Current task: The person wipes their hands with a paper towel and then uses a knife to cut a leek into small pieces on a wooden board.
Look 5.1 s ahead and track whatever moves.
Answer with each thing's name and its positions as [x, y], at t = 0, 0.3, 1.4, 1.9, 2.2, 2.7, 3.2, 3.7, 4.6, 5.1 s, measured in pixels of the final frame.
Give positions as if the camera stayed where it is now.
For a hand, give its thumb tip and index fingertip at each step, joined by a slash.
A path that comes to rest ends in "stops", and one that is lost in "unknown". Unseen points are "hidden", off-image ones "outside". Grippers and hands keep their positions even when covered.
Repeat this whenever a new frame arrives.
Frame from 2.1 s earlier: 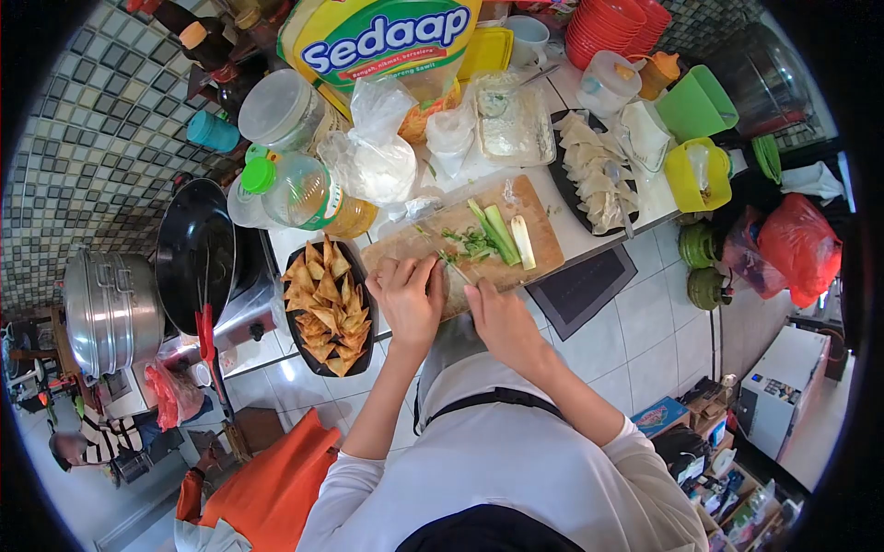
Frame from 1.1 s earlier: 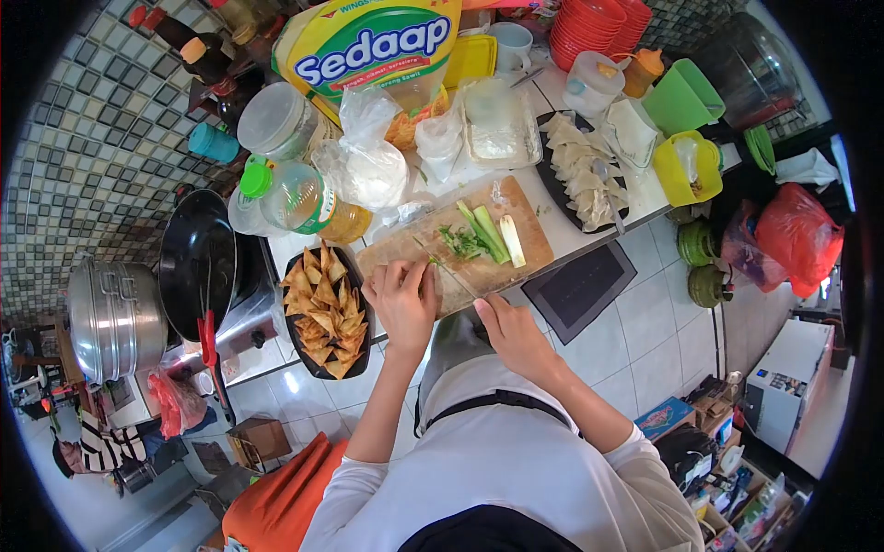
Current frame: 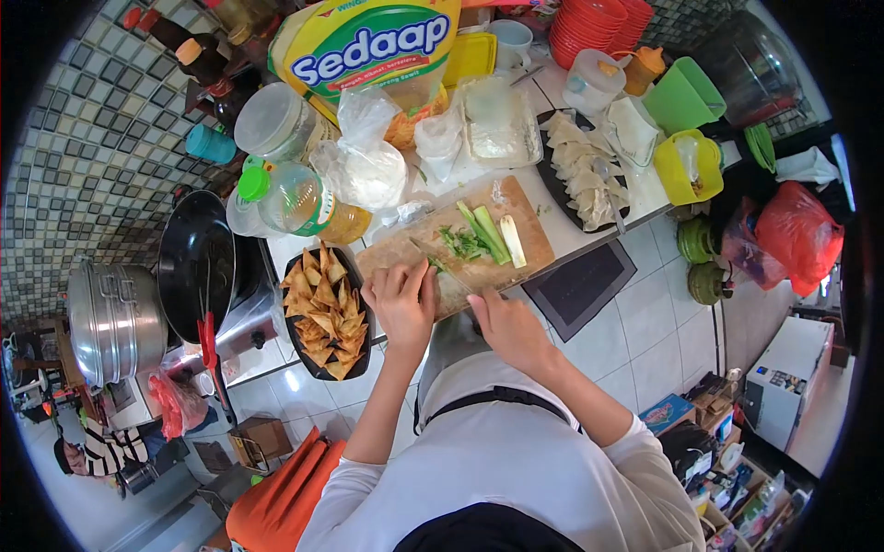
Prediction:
kitchen knife: [452, 276] [464, 283] [468, 281] [455, 280] [454, 280] [455, 284] [452, 282] [445, 274] [480, 283] [451, 283]
right hand: [472, 301]/[487, 304] [485, 304]/[497, 310] [488, 304]/[496, 311] [476, 305]/[489, 310] [474, 304]/[488, 310] [473, 310]/[486, 314] [472, 308]/[483, 313] [459, 290]/[472, 302] [501, 302]/[507, 316] [471, 308]/[483, 317]

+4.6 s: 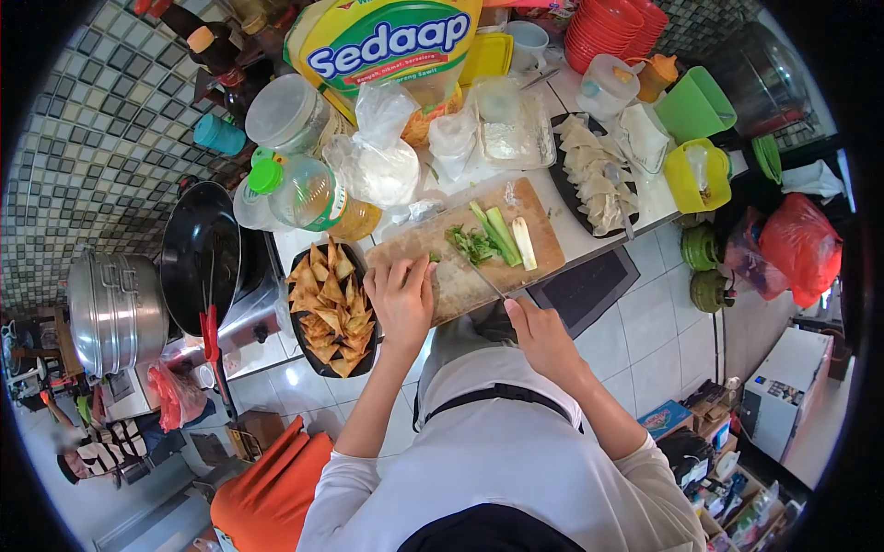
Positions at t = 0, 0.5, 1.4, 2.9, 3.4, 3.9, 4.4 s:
kitchen knife: [490, 284] [461, 283] [457, 279] [448, 279] [458, 284] stops
right hand: [511, 304]/[516, 318] [481, 309]/[492, 318] [474, 302]/[489, 306] [463, 300]/[481, 308] [482, 305]/[491, 314] [480, 312]/[486, 319] [480, 314]/[490, 318]

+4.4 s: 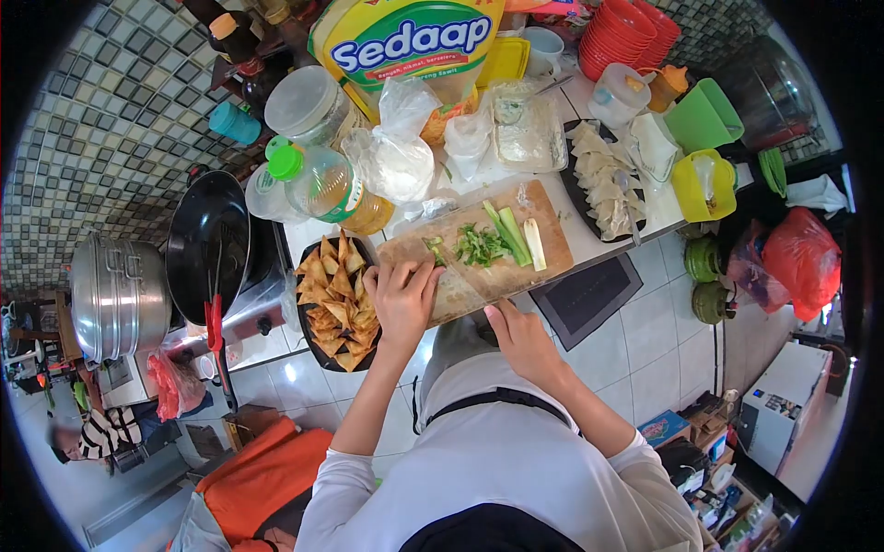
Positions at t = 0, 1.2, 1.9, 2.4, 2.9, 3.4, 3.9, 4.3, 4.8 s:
kitchen knife: [470, 286] [465, 284] [479, 283] [446, 279] [482, 287] [468, 286] stops
left hand: [438, 271]/[429, 266] [433, 268]/[428, 263] [433, 268]/[428, 262] [420, 282]/[415, 277] [440, 270]/[434, 264] stops
right hand: [490, 311]/[499, 317] [485, 309]/[497, 318] [498, 306]/[508, 314] [463, 297]/[475, 303] [502, 308]/[507, 317] [481, 309]/[495, 318] [495, 313]/[504, 319] [493, 308]/[502, 316] [488, 309]/[501, 314]

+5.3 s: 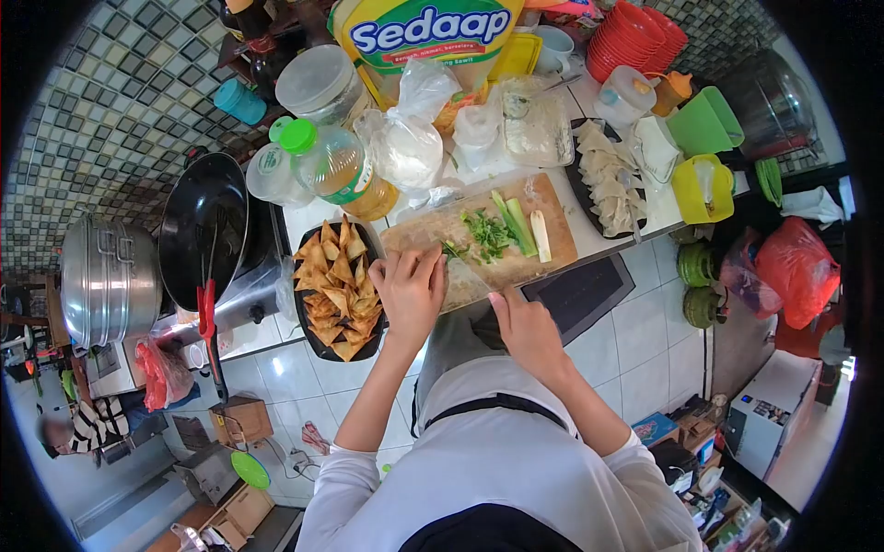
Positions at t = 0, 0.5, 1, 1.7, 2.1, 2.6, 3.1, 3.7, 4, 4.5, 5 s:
kitchen knife: [478, 277] [490, 268] [474, 275] [460, 263] [484, 272] [467, 278] [466, 276] [480, 276] [470, 277] [465, 276] [474, 276]
right hand: [493, 298]/[506, 306] [507, 291]/[514, 304] [486, 298]/[495, 305] [479, 286]/[489, 300] [506, 292]/[508, 305] [487, 301]/[492, 312] [480, 297]/[493, 308] [501, 297]/[506, 308] [492, 301]/[497, 313] [483, 299]/[488, 306] [497, 299]/[503, 308]

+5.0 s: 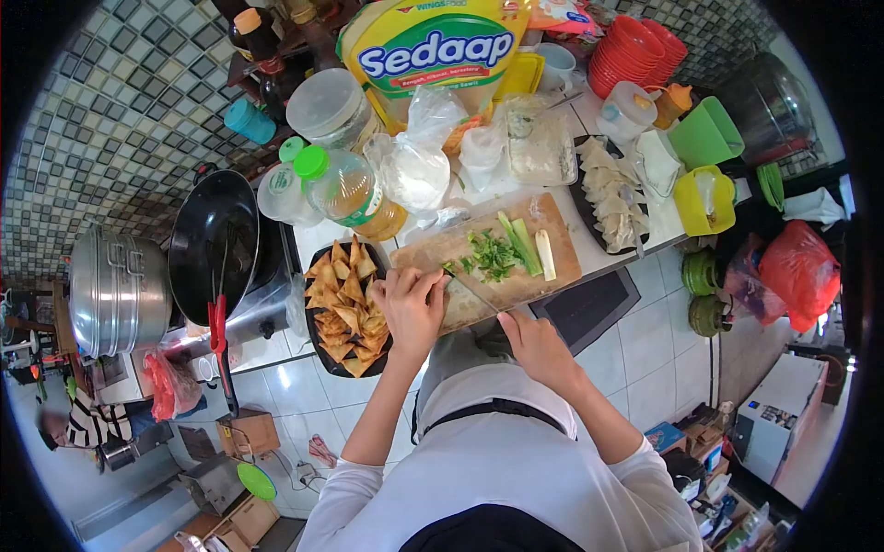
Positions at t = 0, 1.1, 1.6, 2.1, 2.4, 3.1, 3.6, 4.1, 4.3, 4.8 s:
kitchen knife: [481, 295] [469, 297] [471, 295] [469, 298] [471, 301] [474, 301] [468, 301] [457, 293] [473, 305] [467, 301]
right hand: [503, 317]/[509, 326] [485, 320]/[497, 328] [495, 318]/[502, 331] [494, 322]/[498, 331] [489, 324]/[498, 332] [497, 318]/[503, 332] [490, 323]/[496, 332] [475, 314]/[488, 321] [494, 326]/[504, 338] [491, 325]/[495, 334]

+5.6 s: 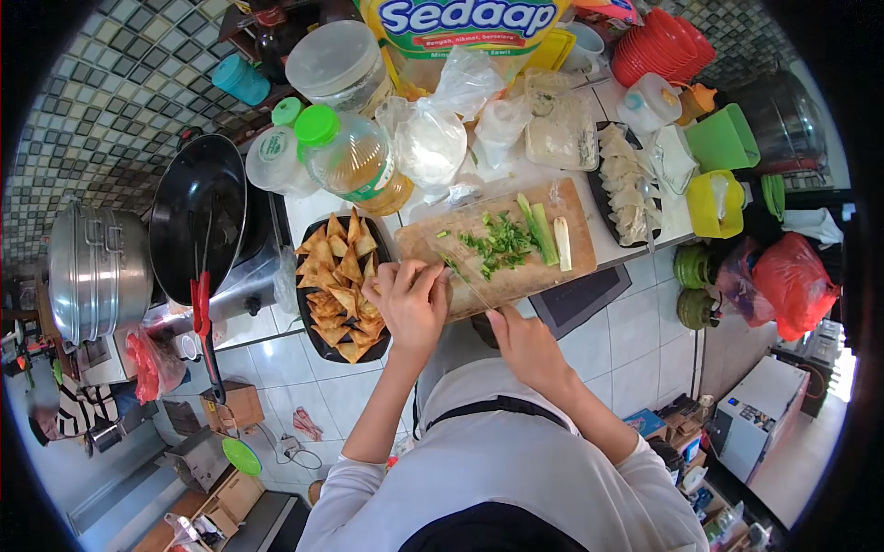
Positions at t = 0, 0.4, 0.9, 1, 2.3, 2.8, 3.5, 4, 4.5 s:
kitchen knife: [474, 291] [493, 286] [474, 292] [475, 290] [472, 293] [462, 288] [474, 294] [471, 296] [462, 288]
right hand: [492, 314]/[501, 319] [517, 308]/[517, 321] [496, 316]/[500, 324] [495, 315]/[501, 322] [493, 322]/[497, 324] [479, 313]/[495, 322] [499, 316]/[504, 330] [494, 318]/[497, 325] [481, 309]/[489, 319]

